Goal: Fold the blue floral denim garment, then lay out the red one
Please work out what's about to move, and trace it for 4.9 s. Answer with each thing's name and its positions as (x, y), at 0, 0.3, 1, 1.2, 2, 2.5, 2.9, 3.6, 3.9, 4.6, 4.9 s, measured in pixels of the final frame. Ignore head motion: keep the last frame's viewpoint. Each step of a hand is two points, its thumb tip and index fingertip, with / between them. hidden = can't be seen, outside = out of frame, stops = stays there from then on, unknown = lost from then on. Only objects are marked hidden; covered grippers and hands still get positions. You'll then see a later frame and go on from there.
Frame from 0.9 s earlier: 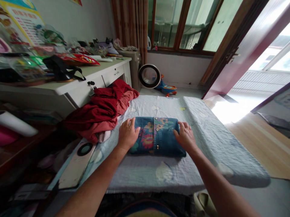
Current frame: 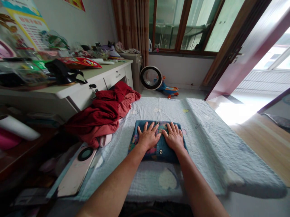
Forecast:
left hand: (160, 134)/(159, 125) (160, 134)/(159, 124) (159, 132)/(156, 124) (153, 129)/(149, 122) (158, 135)/(155, 127) (158, 136)/(156, 127) (158, 136)/(156, 127) (164, 140)/(165, 133) (166, 142)/(164, 133) (165, 141)/(163, 132) (159, 139)/(155, 129)
right hand: (164, 130)/(168, 124) (173, 130)/(177, 125) (162, 129)/(161, 122) (161, 129)/(161, 122) (163, 129)/(163, 123) (168, 135)/(167, 129) (163, 145)/(163, 135) (165, 147)/(165, 137) (171, 146)/(172, 137) (166, 138)/(163, 131) (166, 138)/(163, 131)

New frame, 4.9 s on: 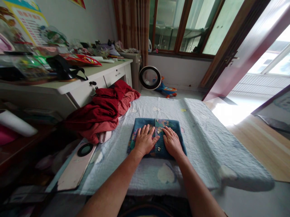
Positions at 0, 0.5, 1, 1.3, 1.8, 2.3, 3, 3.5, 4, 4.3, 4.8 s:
blue floral denim garment: (157, 138) (157, 138) (158, 138) (158, 138) (159, 137) (164, 114) (163, 131) (162, 132) stops
left hand: (158, 136)/(154, 127) (145, 131)/(141, 122) (142, 128)/(135, 117) (142, 125)/(138, 121) (143, 124)/(140, 122) (146, 109)/(145, 102) (139, 139)/(146, 134) (160, 140)/(163, 134) (164, 143)/(166, 137) (169, 141)/(171, 134) (168, 137)/(170, 136)
right hand: (164, 135)/(162, 129) (169, 136)/(172, 129) (175, 131)/(180, 127) (176, 128)/(175, 130) (179, 128)/(178, 126) (186, 113)/(185, 108) (187, 141)/(187, 134) (174, 132)/(172, 130) unknown

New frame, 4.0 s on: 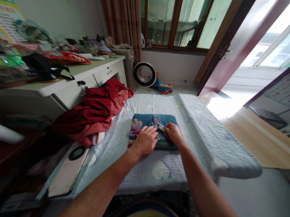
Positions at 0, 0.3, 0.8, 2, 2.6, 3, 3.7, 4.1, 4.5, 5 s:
left hand: (158, 140)/(160, 134) (164, 138)/(166, 131) (163, 134)/(164, 133) (163, 134)/(165, 134) (156, 130)/(161, 123) (157, 132)/(162, 123) (160, 128)/(161, 123) (160, 129)/(162, 129) (158, 133)/(163, 130) (162, 132)/(164, 131)

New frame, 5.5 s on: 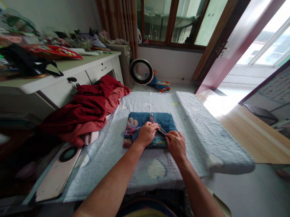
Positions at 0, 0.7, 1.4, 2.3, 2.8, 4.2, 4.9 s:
left hand: (157, 130)/(160, 129) (165, 134)/(165, 128) (167, 142)/(166, 133) (162, 139)/(162, 128) (141, 126)/(139, 118) unknown
right hand: (166, 136)/(164, 137) (174, 128)/(169, 126) (168, 127)/(168, 124) (158, 119)/(161, 115) (158, 119)/(160, 115) (160, 118)/(164, 115) (159, 120)/(161, 115)

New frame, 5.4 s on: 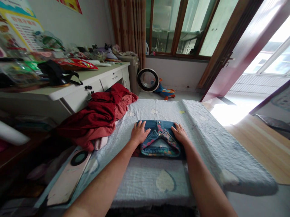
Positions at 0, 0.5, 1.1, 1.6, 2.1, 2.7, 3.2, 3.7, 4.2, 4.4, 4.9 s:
blue floral denim garment: (159, 139) (160, 139) (161, 138) (160, 141) (156, 145) (157, 145) (163, 147) (155, 143) (152, 145) stops
left hand: (148, 129)/(145, 122) (141, 134)/(140, 134) (144, 138)/(144, 132) (141, 128)/(140, 124) (132, 140)/(133, 141) (148, 151)/(142, 145) (145, 139)/(142, 133) (149, 123)/(149, 119) (153, 136)/(153, 128) (152, 137)/(152, 129) (131, 147)/(124, 137)
right hand: (172, 127)/(173, 124) (180, 131)/(180, 130) (177, 131)/(177, 130) (179, 140)/(186, 134) (177, 135)/(178, 130) (160, 126)/(163, 128) (167, 128)/(168, 127) (169, 149)/(176, 142) (158, 142)/(157, 132) (155, 144)/(154, 135) (173, 129)/(172, 126)

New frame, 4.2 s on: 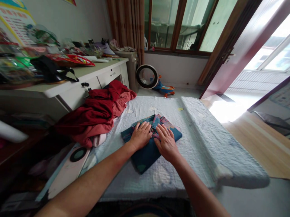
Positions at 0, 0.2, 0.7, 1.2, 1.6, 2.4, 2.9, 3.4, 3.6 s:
blue floral denim garment: (150, 141) (150, 141) (150, 141) (151, 140) (151, 139) (155, 150) stops
left hand: (151, 132)/(152, 125) (150, 134)/(150, 126) (129, 144)/(122, 134) (140, 144)/(139, 140) (138, 140)/(136, 135) (140, 136)/(139, 126) (156, 140)/(155, 129) stops
right hand: (156, 139)/(154, 129) (152, 141)/(152, 132) (170, 126)/(170, 123) (166, 125)/(168, 128) (170, 127)/(170, 126) (177, 140)/(176, 133) (159, 131)/(155, 129) (156, 131)/(152, 130) (158, 133)/(153, 132)

